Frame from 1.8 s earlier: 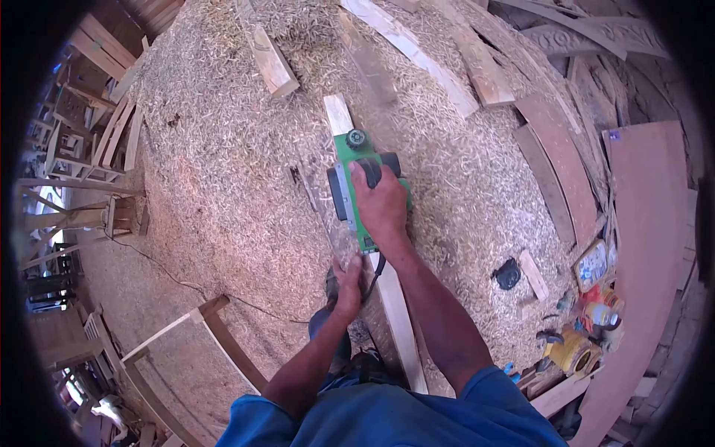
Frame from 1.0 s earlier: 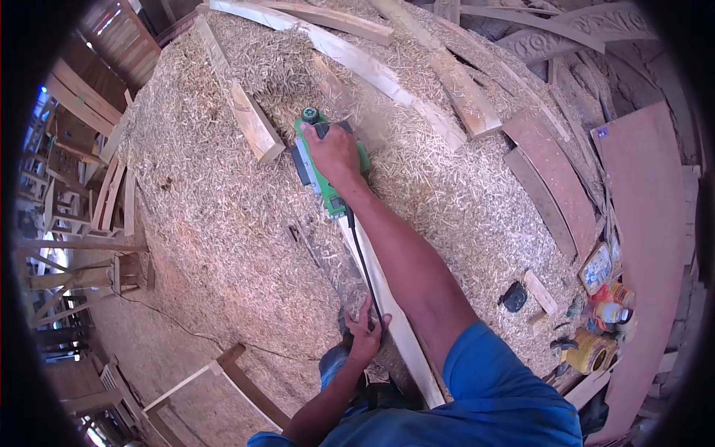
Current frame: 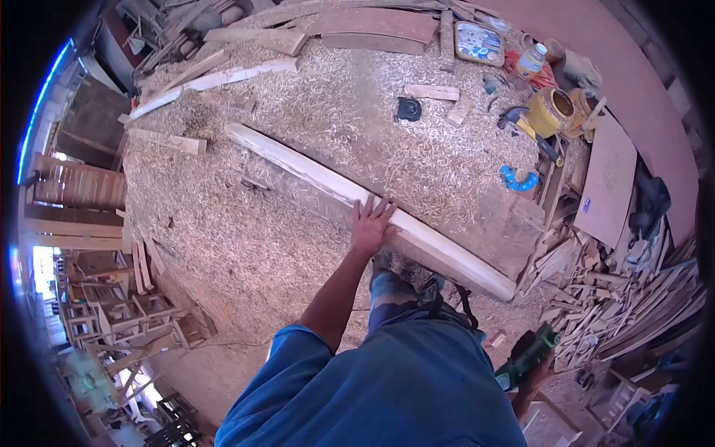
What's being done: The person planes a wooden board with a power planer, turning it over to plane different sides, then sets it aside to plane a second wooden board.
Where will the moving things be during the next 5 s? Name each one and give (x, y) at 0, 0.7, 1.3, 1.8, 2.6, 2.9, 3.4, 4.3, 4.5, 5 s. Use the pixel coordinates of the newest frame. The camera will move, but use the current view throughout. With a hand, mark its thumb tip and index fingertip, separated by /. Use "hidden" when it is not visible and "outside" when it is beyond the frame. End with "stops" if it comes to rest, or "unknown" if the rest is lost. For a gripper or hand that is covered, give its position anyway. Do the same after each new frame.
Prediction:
green electric planer: (527, 358) (483, 357) (496, 322) (514, 298) (511, 305) (495, 279) (461, 267) (362, 210) (337, 196) (342, 198)
long wooden board: (371, 207) (362, 186) (352, 185) (355, 203) (342, 198) (350, 192) stops
left hand: (397, 230)/(395, 204) (409, 215)/(411, 189) (355, 193)/(358, 168) (337, 194)/(347, 173) (358, 193)/(325, 185) (345, 182)/(314, 176) (344, 180)/(315, 175) (299, 185)/(297, 194) (287, 197)/(297, 189) (293, 189)/(302, 184)
right hand: (552, 349)/(543, 347) (506, 341)/(499, 347) (522, 311)/(515, 313) (519, 307)/(521, 309) (520, 316)/(522, 311) (498, 302)/(509, 290) (466, 292)/(477, 283) (360, 216)/(377, 212) (330, 195)/(345, 187) (329, 192)/(341, 184)

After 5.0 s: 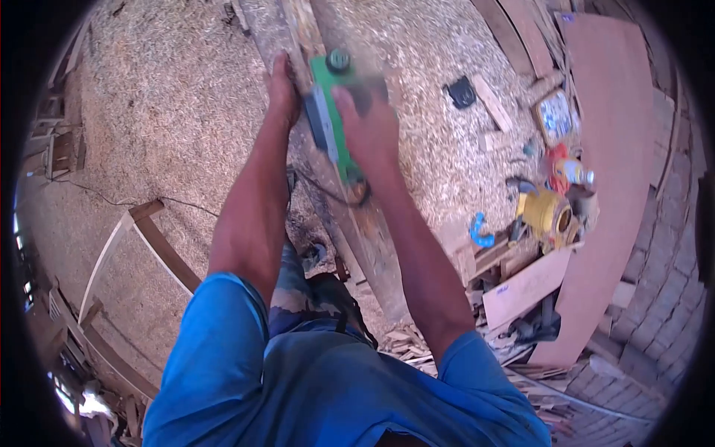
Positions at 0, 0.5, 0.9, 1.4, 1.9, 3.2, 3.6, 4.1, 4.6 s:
green electric planer: (344, 115) (392, 284) (383, 231) (343, 100) outside (347, 143) (315, 46) (298, 1) (386, 248)
left hand: (281, 53)/(290, 56) (318, 62)/(298, 50) (315, 60)/(296, 50) (268, 54)/(283, 55) (269, 56)/(278, 57) (269, 59)/(287, 53) (259, 58)/(278, 49) (264, 59)/(275, 52) (314, 64)/(296, 52)
right hand: (340, 96)/(355, 99) (387, 315)/(400, 309) (376, 259)/(391, 257) (332, 95)/(353, 107) outside (338, 145)/(357, 154) (303, 21)/(324, 34) outside (384, 277)/(397, 273)

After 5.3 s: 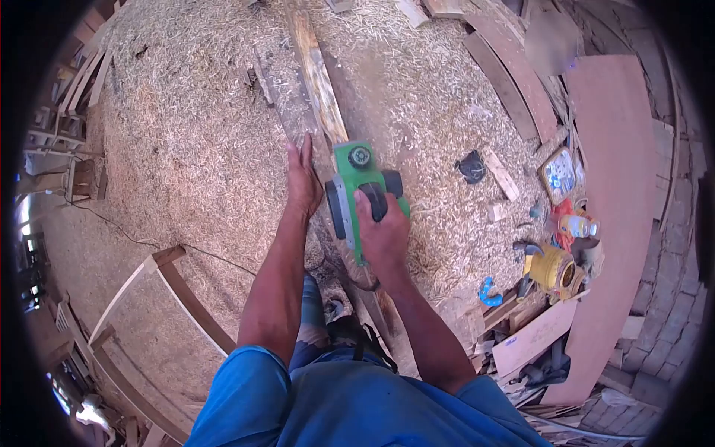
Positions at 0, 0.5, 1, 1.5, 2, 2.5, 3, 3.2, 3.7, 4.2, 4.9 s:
green electric planer: (364, 201) (329, 100) (309, 45) (392, 295) (356, 166) (316, 59) (308, 53) (334, 137) (352, 177) (315, 70) (351, 172)
long wooden board: (346, 173) (346, 173) (346, 173) (346, 173) (346, 173) (346, 173) (349, 166) (357, 185) (354, 193) (355, 178) (350, 188)
left hand: (289, 143)/(314, 135) (291, 141)/(311, 136) (295, 146)/(311, 136) (297, 143)/(325, 138) (290, 142)/(310, 134) (321, 156)/(288, 139) (358, 210)/(370, 194) (376, 290)/(389, 275) (394, 322)/(398, 317) (394, 324)/(399, 316) (333, 228)/(320, 222)
right hand: (357, 195)/(373, 204) (318, 68)/(340, 77) (299, 12)/(317, 23) (388, 319)/(400, 313) (346, 162)/(366, 174) (308, 36)/(325, 51) (299, 21)/(317, 34) (327, 116)/(350, 120) (345, 173)/(363, 178) (302, 37)/(322, 49) (346, 156)/(361, 154)

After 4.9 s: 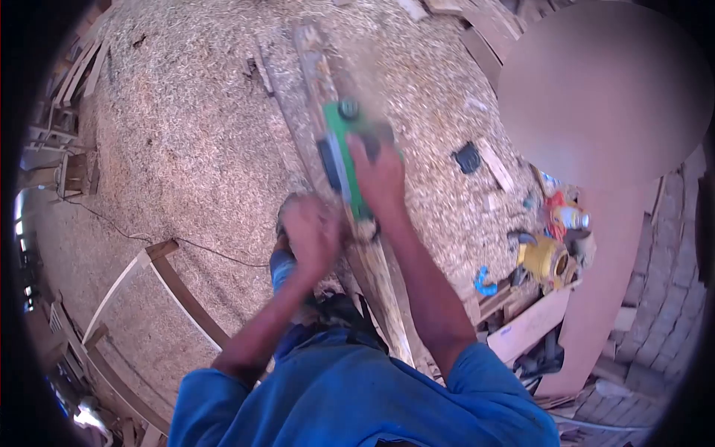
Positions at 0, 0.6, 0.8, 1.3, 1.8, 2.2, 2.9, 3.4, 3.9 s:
green electric planer: (354, 156) (397, 289) (384, 236) (350, 129) (332, 70) (321, 33) (335, 108) (380, 232) (352, 141)
left hand: (336, 212)/(322, 207) (338, 137)/(315, 120) (337, 136)/(315, 120) (296, 134)/(306, 136) (332, 140)/(315, 125) (334, 149)/(318, 125) (299, 134)/(311, 124) (333, 134)/(314, 124) (297, 143)/(301, 134)
right hand: (351, 141)/(363, 140) (398, 313)/(405, 309) (380, 250)/(392, 250) (345, 114)/(357, 125) (324, 39)/(339, 52) outside/(329, 13) (337, 88)/(350, 96) (377, 251)/(392, 250) (344, 130)/(363, 141)

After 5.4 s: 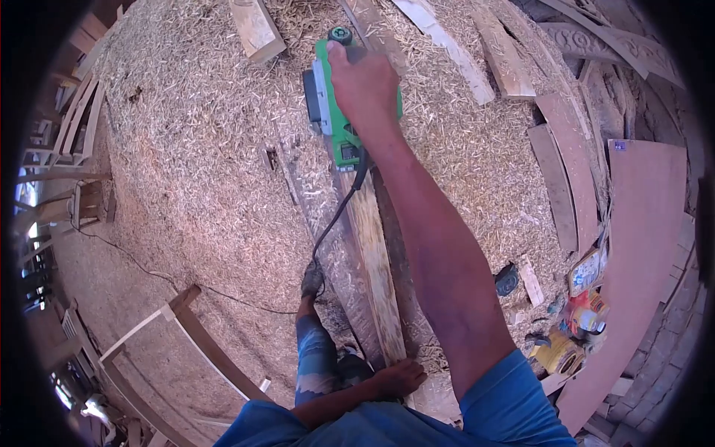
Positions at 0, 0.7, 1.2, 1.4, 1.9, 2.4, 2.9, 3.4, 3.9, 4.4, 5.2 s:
green electric planer: (346, 103) (408, 318) outside outside outside outside (457, 433) (457, 424) (457, 430) (451, 422) (450, 426)
long wooden board: (366, 229) (366, 229) (356, 277) (354, 270) (353, 265) (339, 220) (336, 220) (337, 193) (400, 287) (366, 279) (327, 263)
left hand: (416, 383)/(416, 377) (351, 371)/(351, 359) (392, 394)/(416, 387) (395, 397)/(416, 387) (395, 383)/(418, 370) (379, 297)/(409, 287) (376, 292)/(380, 242) (412, 345)/(401, 339) outside outside outside
right hand: (332, 46)/(349, 76) (402, 330)/(423, 313) outside outside outside outside (468, 439)/(458, 435) (470, 430)/(470, 423) (463, 430)/(467, 425) (456, 422)/(462, 418) (451, 430)/(461, 419)

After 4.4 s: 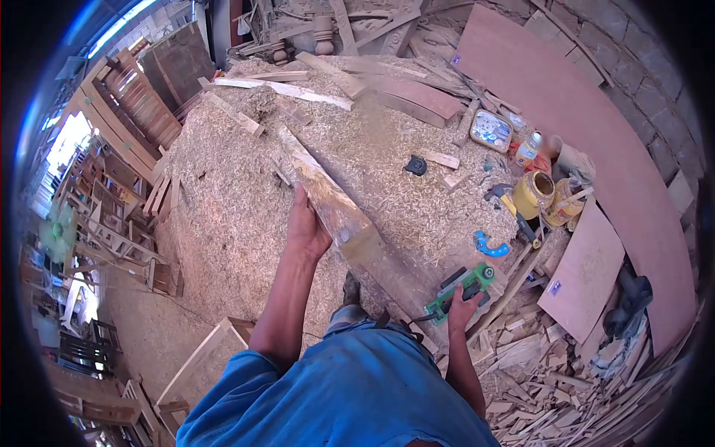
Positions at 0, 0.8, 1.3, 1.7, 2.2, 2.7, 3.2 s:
long wooden board: (326, 199) (293, 195) (309, 177) (305, 175) (312, 197) (324, 226) (333, 212)
left hand: (296, 180)/(329, 175) (258, 179)/(288, 172) (265, 167)/(290, 158) (269, 166)/(286, 158) (272, 180)/(299, 173) (344, 258)/(349, 268) (355, 237)/(359, 249)

